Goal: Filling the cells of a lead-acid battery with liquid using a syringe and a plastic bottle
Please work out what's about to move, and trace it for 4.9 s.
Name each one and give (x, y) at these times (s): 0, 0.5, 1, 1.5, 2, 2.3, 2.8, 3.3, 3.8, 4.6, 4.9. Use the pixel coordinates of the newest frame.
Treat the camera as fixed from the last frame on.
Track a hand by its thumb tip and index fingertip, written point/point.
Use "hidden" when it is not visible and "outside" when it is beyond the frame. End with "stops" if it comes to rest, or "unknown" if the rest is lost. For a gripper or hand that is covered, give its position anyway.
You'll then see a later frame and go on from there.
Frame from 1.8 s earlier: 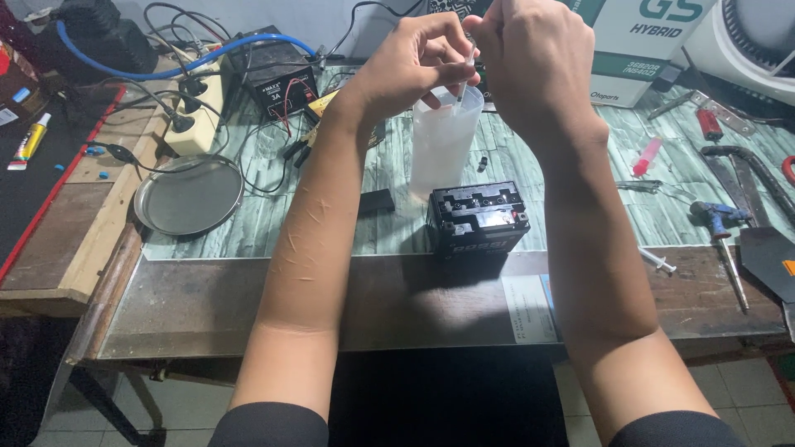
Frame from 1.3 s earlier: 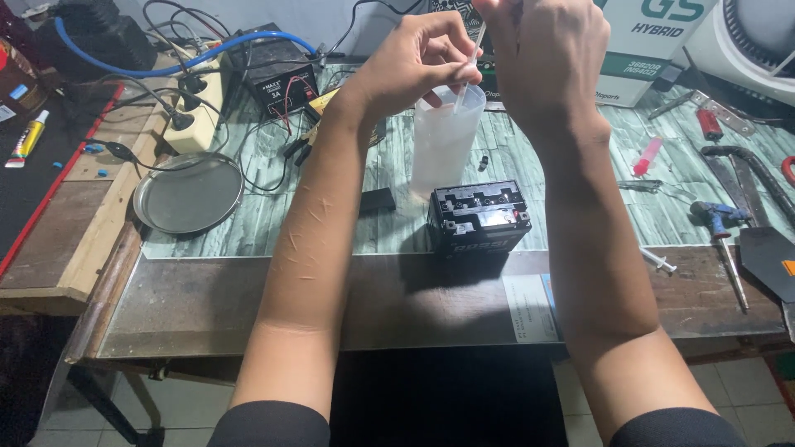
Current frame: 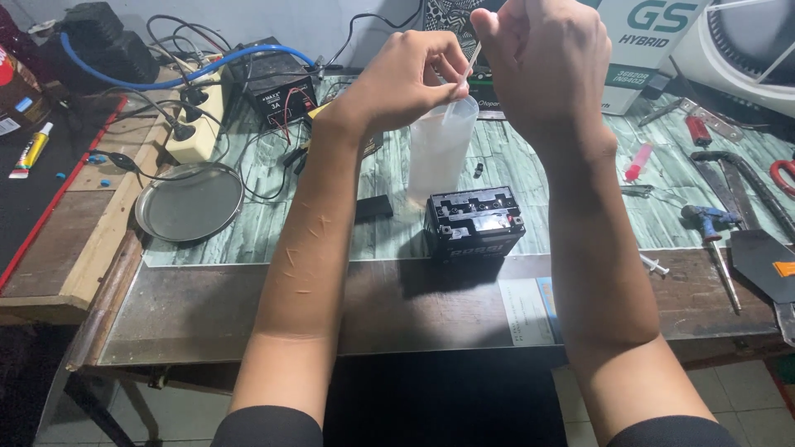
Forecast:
thin clear plastic syringe: (466, 77) (471, 78) (466, 74) (499, 64) (498, 55) (491, 67) (500, 64) (537, 51) (520, 130) (504, 142) (503, 139)
left hand: (468, 93)/(463, 85) (469, 76)/(474, 71) (488, 81)/(462, 71) (450, 45)/(441, 9) (442, 42)/(434, 9) (446, 46)/(437, 15) (463, 80)/(456, 47) (524, 94)/(515, 79) (520, 167)/(506, 156) (500, 160)/(505, 140) (490, 149)/(497, 123)
right hand: (477, 8)/(513, 43) (478, 21)/(489, 39) (471, 44)/(486, 51) (532, 12)/(538, 17) outside (523, 12)/(530, 14) (543, 8)/(542, 6) outside/(589, 31) (561, 71)/(550, 103) (532, 99)/(528, 110) (502, 115)/(532, 113)

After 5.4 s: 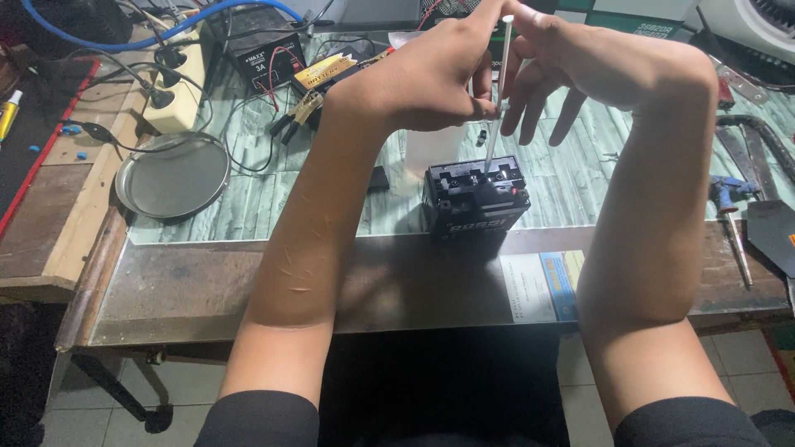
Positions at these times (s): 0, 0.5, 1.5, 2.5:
thin clear plastic syringe: (501, 99) (505, 113) (511, 112) (514, 114)
left hand: (495, 114)/(519, 25) (499, 116)/(533, 43) (527, 129)/(550, 16) (542, 105)/(590, 15)
right hand: (513, 7)/(498, 102) (528, 43)/(498, 108) (545, 41)/(515, 97) (541, 66)/(514, 79)

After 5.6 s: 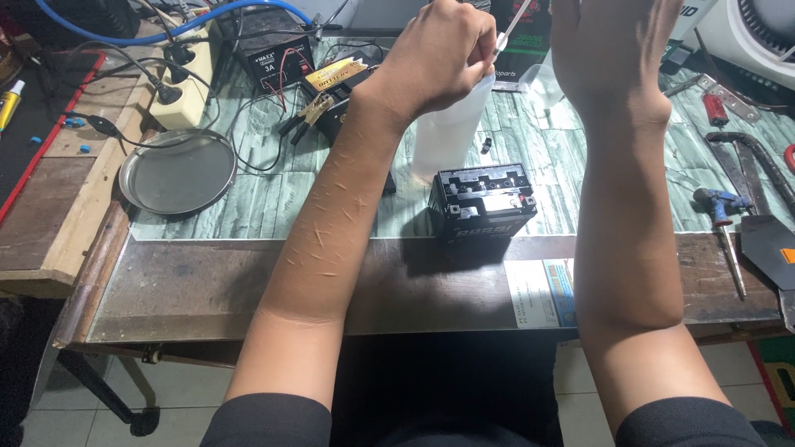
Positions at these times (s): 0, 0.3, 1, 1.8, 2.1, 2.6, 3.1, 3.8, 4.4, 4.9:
thin clear plastic syringe: (502, 41) (500, 44) (501, 40) (570, 69) (552, 90) (544, 90) (536, 95) (542, 106) (542, 109) (540, 117)
left hand: (489, 67)/(483, 65) (483, 68)/(474, 66) (487, 69)/(479, 57) (559, 63)/outside (546, 66)/(583, 5) (540, 72)/(558, 18) (541, 100)/(555, 8) (526, 107)/(568, 22) (560, 110)/(566, 40) (535, 106)/(571, 63)

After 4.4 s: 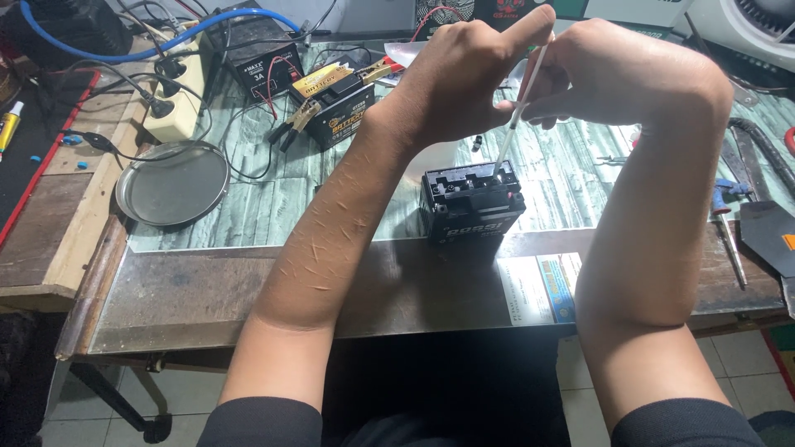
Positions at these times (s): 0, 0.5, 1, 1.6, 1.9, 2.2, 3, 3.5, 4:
thin clear plastic syringe: (519, 107) (518, 114) (522, 105) (516, 14) (487, 13) (476, 20) (480, 26) (487, 30) (483, 41)
left hand: (538, 106)/(535, 38) (513, 104)/(545, 60) (516, 85)/(535, 53) (524, 39)/(517, 12) (491, 30)/(480, 16) (509, 35)/(476, 21) (481, 50)/(463, 19) (488, 45)/(493, 23) (488, 56)/(494, 22)
right hand: (531, 116)/(534, 115) (537, 119)/(534, 118) (542, 102)/(554, 96) (525, 7)/(538, 2) (500, 3)/(511, 4) (484, 8)/(496, 13) outside/(514, 26) outside/(512, 17) outside

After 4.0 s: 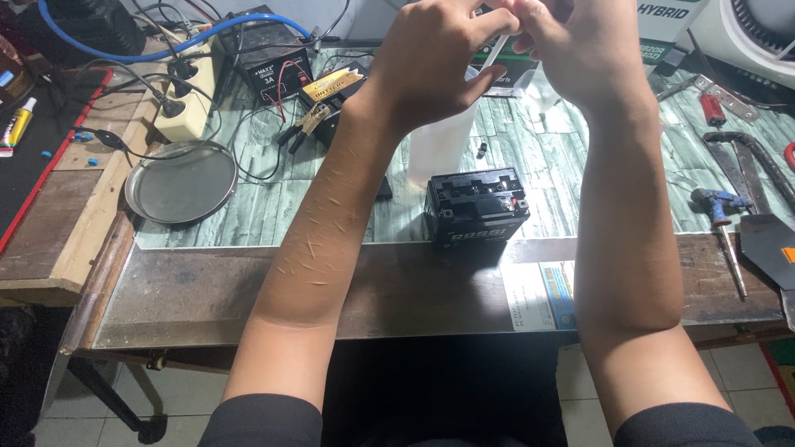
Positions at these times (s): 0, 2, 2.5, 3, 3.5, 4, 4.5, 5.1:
thin clear plastic syringe: (496, 50) (508, 42) (498, 49) (504, 26) (497, 35) (526, 20) (551, 71) (520, 90)
left hand: (500, 65)/(507, 32) (478, 71)/(497, 53) (514, 60)/(490, 38) (512, 46)/(500, 7) (509, 52)/(494, 20) (529, 33)/outside (535, 58)/outside (509, 94)/outside

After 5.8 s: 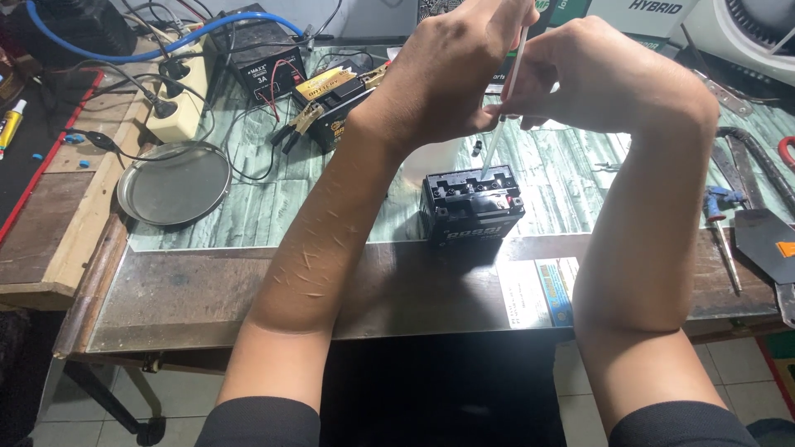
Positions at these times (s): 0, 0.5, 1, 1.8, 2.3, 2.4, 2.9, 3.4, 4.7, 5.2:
thin clear plastic syringe: (504, 104) (508, 104) (499, 116) (517, 25) (469, 43) (464, 48) (464, 56) (465, 63) (535, 18) (522, 70)
left hand: (509, 109)/(527, 23) (490, 97)/(517, 42) (506, 84)/(510, 84) (504, 42)/(467, 29) (457, 56)/(446, 60) (451, 65)/(442, 68) (449, 77)/(442, 82) (446, 83)/(443, 89) (511, 40)/(506, 14) (527, 75)/outside
right hand: (516, 106)/(525, 115) (511, 118)/(518, 51) (535, 106)/(541, 116) outside/(520, 17) (474, 37)/(494, 47) (468, 42)/(490, 49) (470, 28)/(492, 34) outside/(510, 13) (534, 22)/(552, 24) (521, 75)/(533, 76)

